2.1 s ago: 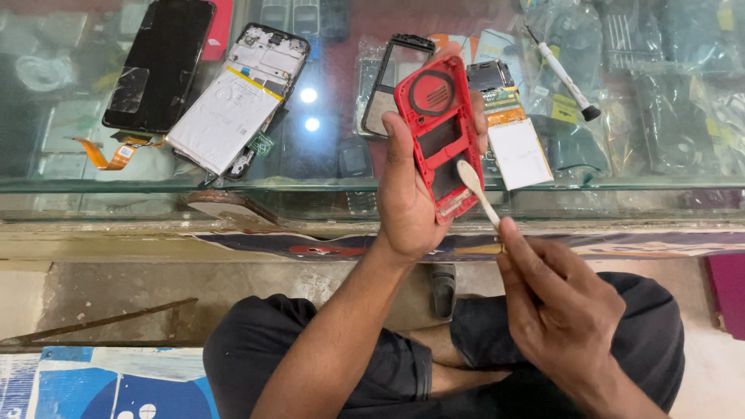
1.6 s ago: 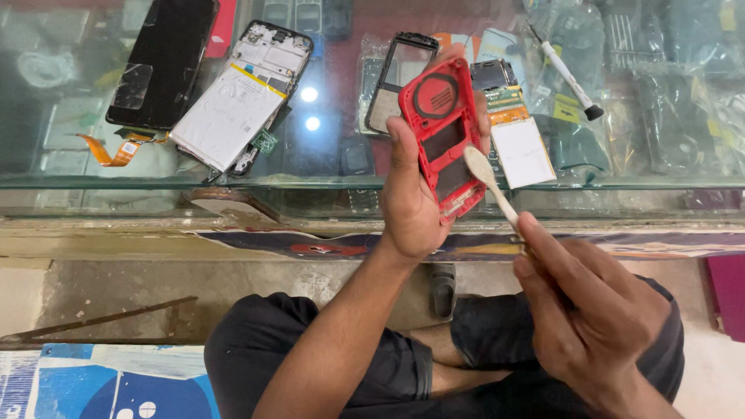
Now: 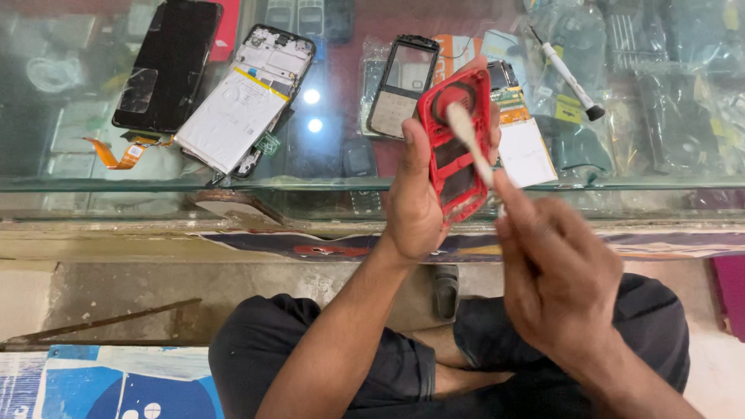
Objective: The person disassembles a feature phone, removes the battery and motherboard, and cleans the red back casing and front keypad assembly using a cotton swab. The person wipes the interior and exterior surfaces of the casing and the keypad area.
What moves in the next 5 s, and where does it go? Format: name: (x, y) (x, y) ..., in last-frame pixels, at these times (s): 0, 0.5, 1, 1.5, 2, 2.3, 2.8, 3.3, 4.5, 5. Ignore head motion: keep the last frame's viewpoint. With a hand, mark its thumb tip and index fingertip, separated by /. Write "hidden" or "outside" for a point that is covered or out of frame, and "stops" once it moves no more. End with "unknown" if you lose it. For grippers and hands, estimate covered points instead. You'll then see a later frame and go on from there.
red and black phone back casing: (458, 147) (454, 151) (491, 138) (521, 162) (471, 116) (456, 137) (464, 142) (456, 141) (428, 139) (415, 136)
cream cleaning toothbrush: (484, 169) (477, 171) (573, 181) (546, 159) (557, 188) (507, 208) (547, 159) (534, 161) (503, 200) (522, 217)
left hand: (400, 127)/(477, 100) (399, 124)/(480, 98) (506, 152)/(459, 70) (517, 182)/(469, 73) (449, 124)/(417, 78) (424, 108)/(423, 84) (438, 117)/(435, 84) (419, 106)/(468, 79) (384, 115)/(427, 67) (366, 112)/(410, 70)
right hand: (511, 212)/(515, 171) (512, 217)/(512, 177) (576, 217)/(597, 173) (561, 195)/(573, 158) (564, 225)/(577, 186) (516, 242)/(529, 201) (567, 217)/(564, 169) (539, 205)/(546, 162) (503, 241)/(500, 205) (524, 263)/(521, 223)

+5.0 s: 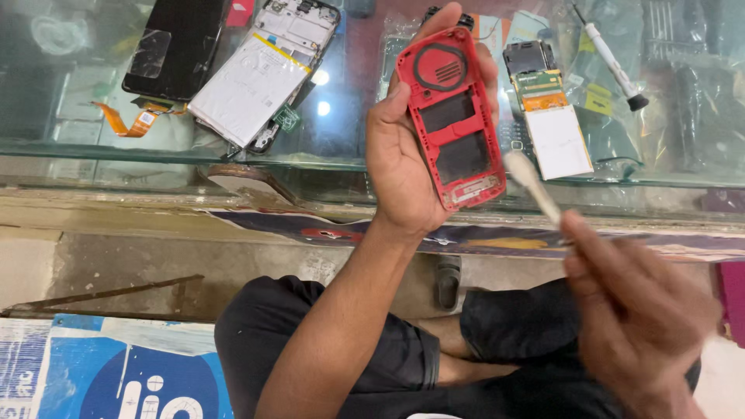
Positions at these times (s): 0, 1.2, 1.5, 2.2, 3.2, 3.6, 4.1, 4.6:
red and black phone back casing: (452, 120) (441, 116) (451, 118) (457, 120) (483, 138) (481, 134) (482, 138) (483, 141)
cream cleaning toothbrush: (552, 212) (519, 207) (478, 239) (498, 238) (555, 181) (499, 195) (501, 192) (507, 194)
left hand: (403, 90)/(452, 47) (391, 103)/(430, 48) (391, 97)/(437, 49) (410, 97)/(461, 49) (440, 113)/(494, 68) (441, 105)/(500, 51) (441, 104)/(503, 53) (438, 109)/(498, 56)
right hand: (549, 260)/(552, 218) (516, 260)/(516, 226) (500, 281)/(496, 240) (530, 278)/(532, 232) (541, 224)/(546, 196) (529, 251)/(520, 201) (524, 247)/(526, 204) (520, 252)/(517, 211)

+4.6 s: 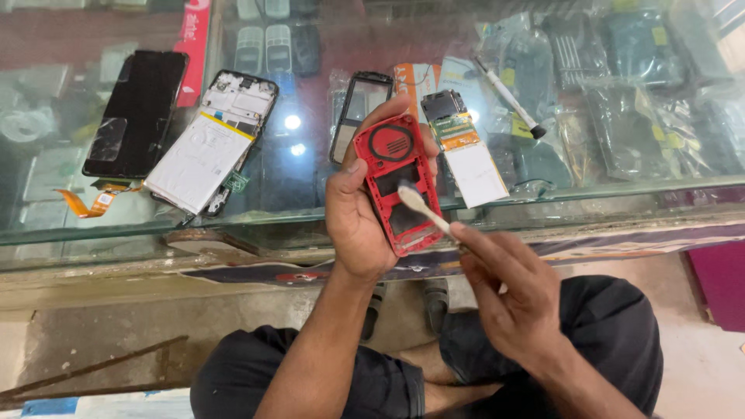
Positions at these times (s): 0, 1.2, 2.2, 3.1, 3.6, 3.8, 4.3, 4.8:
red and black phone back casing: (400, 185) (410, 182) (426, 161) (419, 164) (409, 165) stops
cream cleaning toothbrush: (441, 223) (460, 230) (483, 178) (470, 233) (442, 235) (469, 207) (455, 245) (490, 198)
left hand: (353, 165)/(401, 112) (370, 158)/(421, 107) (390, 142)/(434, 92) (385, 135)/(433, 90) (381, 135)/(430, 89) (381, 143)/(430, 92) (373, 140)/(424, 99) (378, 142)/(428, 98)
right hand: (463, 275)/(450, 239) (472, 256)/(468, 222) (472, 219)/(476, 193) (498, 236)/(493, 207) (476, 257)/(467, 227) (483, 250)/(477, 222) (485, 267)/(473, 242) (509, 225)/(511, 197)

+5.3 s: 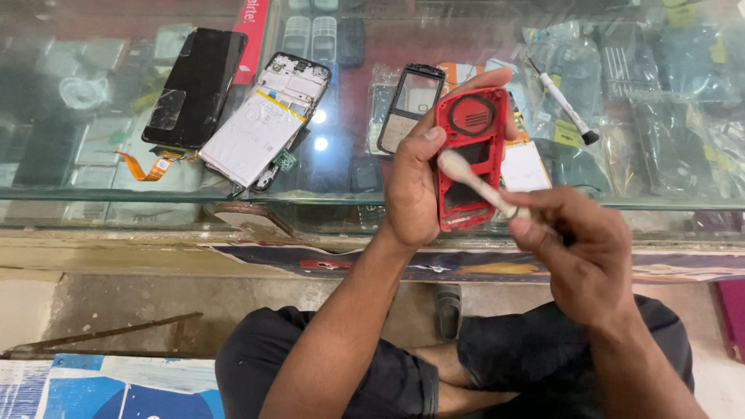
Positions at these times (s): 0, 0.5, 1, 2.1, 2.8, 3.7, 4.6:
red and black phone back casing: (470, 157) (492, 150) (493, 151) (450, 137) (457, 146) (449, 148) (421, 139)
cream cleaning toothbrush: (494, 197) (571, 171) (566, 173) (477, 228) (474, 231) (468, 255) (482, 234)
left hand: (439, 130)/(494, 92) (525, 161)/(490, 83) (526, 159)/(489, 86) (413, 105)/(461, 64) (411, 108)/(479, 71) (411, 107)/(473, 66) (378, 106)/(434, 57)
right hand: (519, 221)/(520, 195) (577, 214)/(580, 180) (565, 216)/(567, 179) (485, 268)/(490, 233) (511, 281)/(494, 231) (511, 305)/(494, 253) (498, 284)/(491, 242)

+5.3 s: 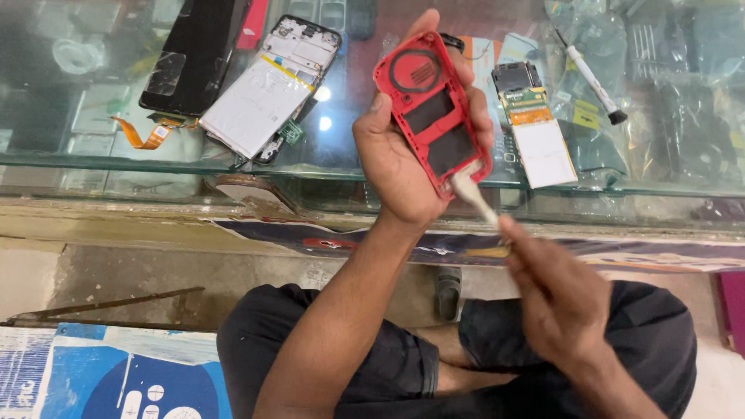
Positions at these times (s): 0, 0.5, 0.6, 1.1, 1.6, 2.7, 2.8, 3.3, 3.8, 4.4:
red and black phone back casing: (432, 115) (439, 116) (436, 121) (450, 123) (453, 122) (465, 132) (465, 130) (474, 136) (479, 139) (478, 141)
cream cleaning toothbrush: (490, 215) (482, 226) (494, 220) (491, 227) (509, 233) (505, 182) (507, 226) (506, 215) (511, 200) (547, 159)
left hand: (380, 96)/(433, 32) (385, 93)/(434, 40) (385, 95)/(434, 44) (395, 98)/(444, 46) (406, 92)/(455, 47) (435, 99)/(480, 52) (436, 100)/(479, 59) (446, 106)/(495, 62) (452, 108)/(500, 65) (451, 111)/(499, 69)
right hand: (514, 251)/(515, 213) (502, 257)/(503, 216) (513, 249)/(515, 211) (515, 270)/(514, 229) (522, 267)/(531, 224) (509, 222)/(524, 189) (508, 238)/(522, 205) (509, 234)/(524, 203) (513, 222)/(526, 190) (536, 205)/(559, 173)

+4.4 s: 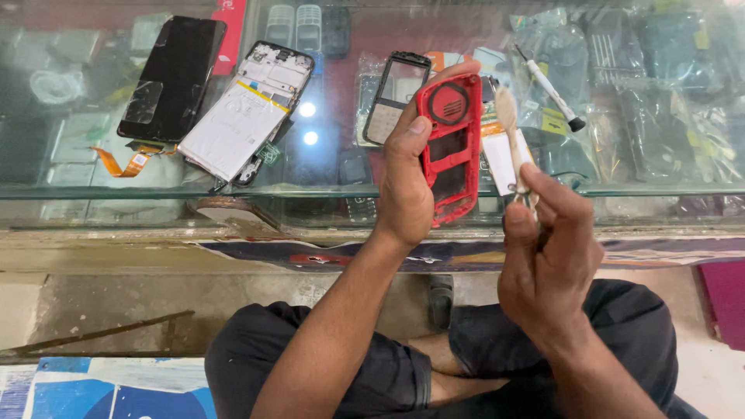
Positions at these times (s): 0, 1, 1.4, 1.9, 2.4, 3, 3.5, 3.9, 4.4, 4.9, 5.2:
cream cleaning toothbrush: (517, 163) (488, 165) (514, 148) (469, 205) (460, 209) (478, 213) (490, 194) (487, 200) (501, 216) (481, 227) (496, 208)
left hand: (423, 121)/(466, 81) (431, 123)/(478, 83) (431, 125)/(478, 88) (425, 123)/(477, 91) (417, 114)/(480, 91) (417, 113)/(477, 93) (426, 120)/(483, 95) (425, 125)/(479, 96) (402, 107)/(462, 88) (407, 105)/(458, 79) (413, 108)/(459, 78)
right hand: (510, 207)/(529, 176) (518, 198)/(521, 169) (530, 196)/(533, 169) (497, 218)/(489, 191) (510, 227)/(498, 203) (500, 245)/(489, 222) (517, 218)/(508, 200) (525, 212)/(519, 188) (530, 235)/(520, 210) (522, 241)/(516, 216) (513, 221)/(514, 199)

